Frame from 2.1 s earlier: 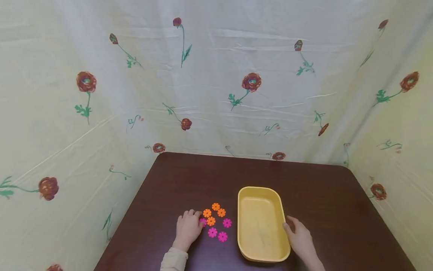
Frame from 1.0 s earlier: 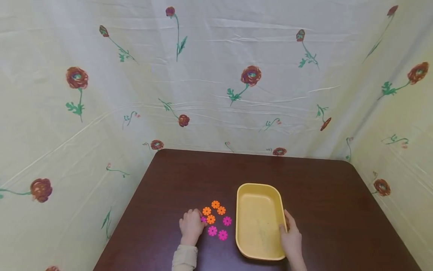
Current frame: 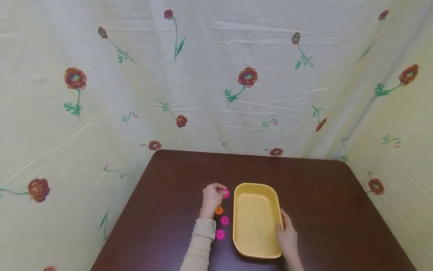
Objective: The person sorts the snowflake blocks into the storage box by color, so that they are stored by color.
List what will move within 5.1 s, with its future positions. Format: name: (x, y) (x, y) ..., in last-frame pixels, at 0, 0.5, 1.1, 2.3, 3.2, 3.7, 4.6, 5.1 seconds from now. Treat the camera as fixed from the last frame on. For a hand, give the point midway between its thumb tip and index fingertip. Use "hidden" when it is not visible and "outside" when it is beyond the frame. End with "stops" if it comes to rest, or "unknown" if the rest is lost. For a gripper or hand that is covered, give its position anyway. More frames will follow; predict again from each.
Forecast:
pink snowflake block: (225, 194) (255, 193) (265, 202) stops
left hand: (219, 190) (246, 190) (258, 198) (253, 198) (219, 195) (222, 214) (219, 218) (219, 219)

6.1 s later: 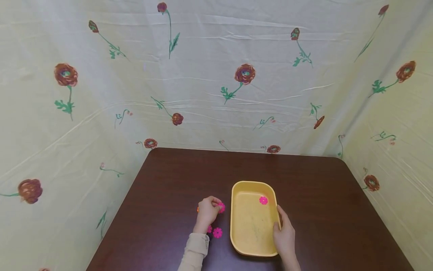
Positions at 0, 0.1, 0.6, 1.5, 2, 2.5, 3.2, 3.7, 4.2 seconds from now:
pink snowflake block: (221, 208) (221, 202) (240, 185) (255, 197) stops
left hand: (215, 204) (215, 198) (233, 181) (246, 194) (247, 194) (246, 195) (243, 185) (231, 173) (220, 180)

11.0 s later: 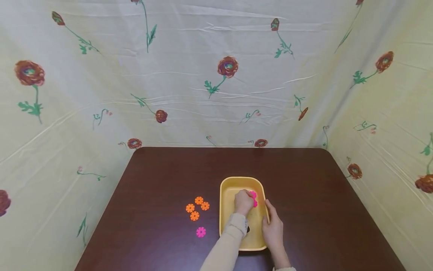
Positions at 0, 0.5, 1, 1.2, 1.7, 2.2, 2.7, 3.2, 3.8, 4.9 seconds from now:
left hand: (246, 199) (244, 194) (228, 176) (218, 181) (206, 195) (202, 210) (199, 222) (197, 227) (196, 232) (197, 225)

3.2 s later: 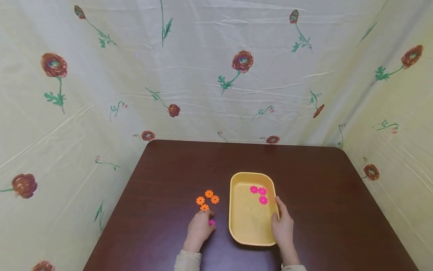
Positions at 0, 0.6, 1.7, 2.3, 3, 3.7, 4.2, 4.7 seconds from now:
pink snowflake block: (212, 224) (211, 224) (211, 222) (222, 203) (239, 187) (251, 189) (254, 196) (254, 197)
left hand: (207, 220) (205, 225) (207, 218) (217, 197) (232, 182) (242, 185) (247, 190) (247, 191)

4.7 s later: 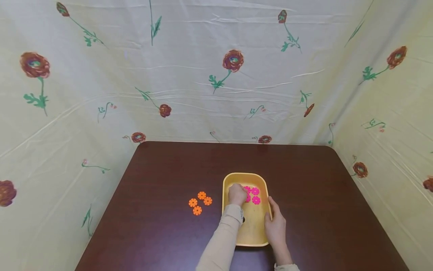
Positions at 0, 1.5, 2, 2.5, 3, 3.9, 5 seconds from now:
left hand: (239, 192) (243, 189) (236, 180) (209, 178) (199, 187) (197, 194) (196, 194)

